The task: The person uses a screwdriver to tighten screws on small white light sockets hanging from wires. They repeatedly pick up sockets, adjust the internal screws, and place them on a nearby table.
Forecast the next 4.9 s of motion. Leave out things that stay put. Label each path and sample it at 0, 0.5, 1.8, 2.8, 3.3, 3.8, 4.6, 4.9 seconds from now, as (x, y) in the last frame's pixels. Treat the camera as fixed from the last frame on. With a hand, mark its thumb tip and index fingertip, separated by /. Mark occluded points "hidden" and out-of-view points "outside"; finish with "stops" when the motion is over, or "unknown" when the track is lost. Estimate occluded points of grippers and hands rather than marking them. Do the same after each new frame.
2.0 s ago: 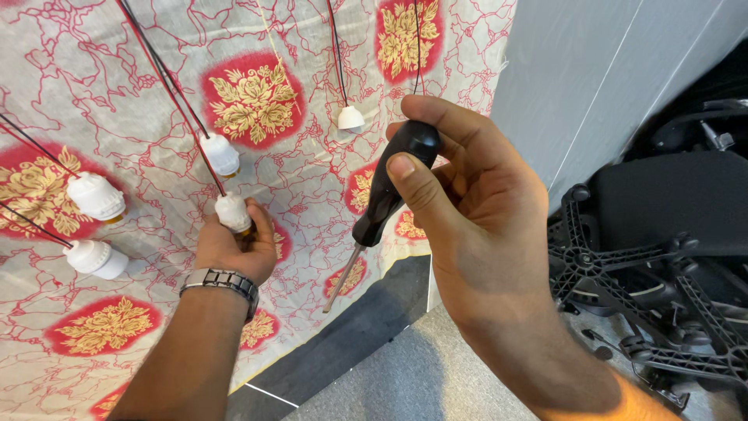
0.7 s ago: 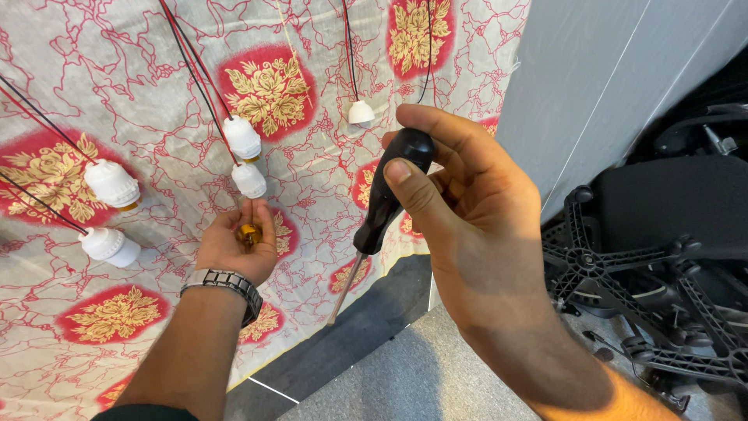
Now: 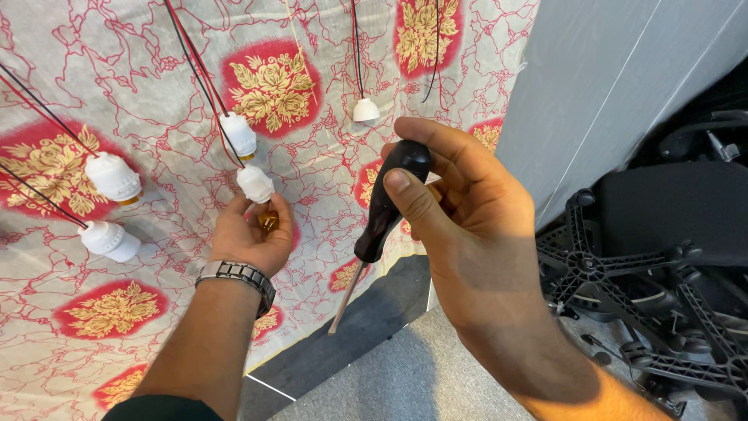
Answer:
black-handled screwdriver: (373, 242) (369, 244) (375, 279) (366, 272) (364, 272) (360, 282) (377, 336) (395, 371)
white light socket: (255, 184) (236, 198) (259, 207) (244, 187) (243, 187) (250, 224) (248, 192) (248, 192)
gold metal socket ring: (269, 220) (260, 217) (278, 244) (262, 240) (261, 246) (266, 252) (290, 246) (317, 266)
left hand: (245, 188)/(264, 191) (239, 185)/(249, 186) (248, 198)/(279, 200) (223, 178)/(260, 199) (226, 179)/(260, 206) (240, 212)/(261, 215) (272, 213)/(286, 209) (303, 238)/(323, 227)
right hand: (393, 180)/(402, 131) (388, 183)/(394, 133) (265, 179)/(273, 199) (256, 156)/(274, 206) (259, 159)/(272, 211) (246, 234)/(255, 204) (309, 261)/(311, 248) (357, 277)/(356, 273)

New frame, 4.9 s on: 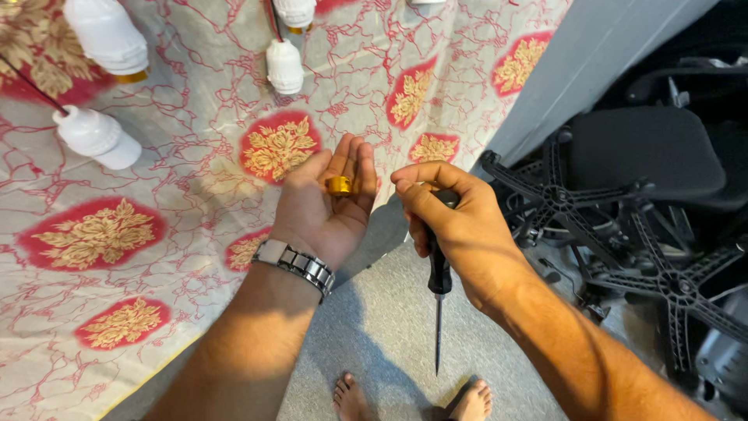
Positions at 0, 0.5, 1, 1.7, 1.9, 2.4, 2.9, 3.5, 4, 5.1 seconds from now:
black-handled screwdriver: (439, 284) (566, 341) outside outside outside hidden hidden hidden hidden outside
gold metal socket ring: (339, 185) (508, 299) outside outside outside outside hidden hidden outside outside
left hand: (325, 152)/(348, 142) (492, 247)/(529, 236) outside outside outside outside outside outside outside outside
right hand: (404, 188)/(397, 186) (505, 327)/(515, 300) outside outside outside outside unknown

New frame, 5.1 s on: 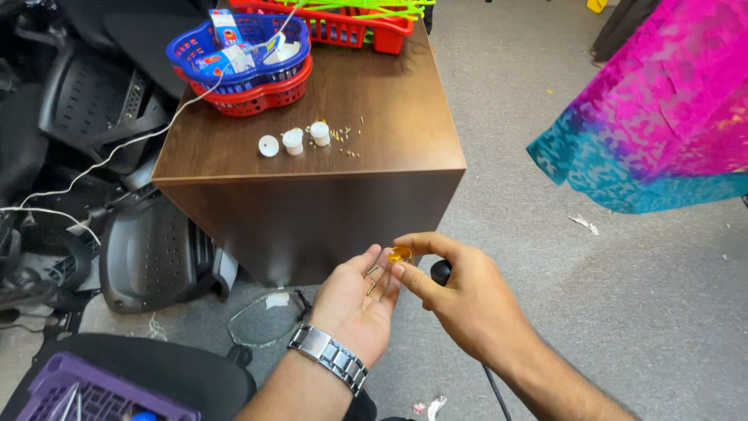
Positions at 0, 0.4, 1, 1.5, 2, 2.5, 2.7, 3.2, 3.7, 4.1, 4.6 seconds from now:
black-handled screwdriver: (463, 327) (446, 258) (453, 188) (437, 188) (438, 194) (439, 199) (440, 196) (456, 207) (431, 186) (426, 179) (381, 219)
gold metal socket ring: (401, 254) (387, 153) (399, 116) (391, 120) (390, 127) (391, 131) (392, 128) (407, 134) (412, 99) (401, 75) (401, 75)
small metal screws: (374, 282) hidden hidden hidden hidden hidden hidden (386, 108) stops
left hand: (371, 247)/(380, 249) (379, 203)/(384, 197) (379, 180)/(387, 180) (380, 167)/(386, 172) (385, 161)/(387, 168) (379, 161)/(383, 171) (379, 162)/(382, 174) (371, 175)/(375, 175) (379, 185)/(385, 186) (371, 191)/(377, 199) (283, 260)/(287, 258)
right hand: (392, 266)/(398, 246) (394, 199)/(398, 195) (402, 157)/(401, 161) (396, 156)/(396, 160) (398, 165)/(400, 161) (397, 168)/(400, 165) (398, 167)/(400, 164) (420, 175)/(423, 171) (419, 145)/(417, 147) (459, 121)/(456, 121) (434, 153)/(413, 169)

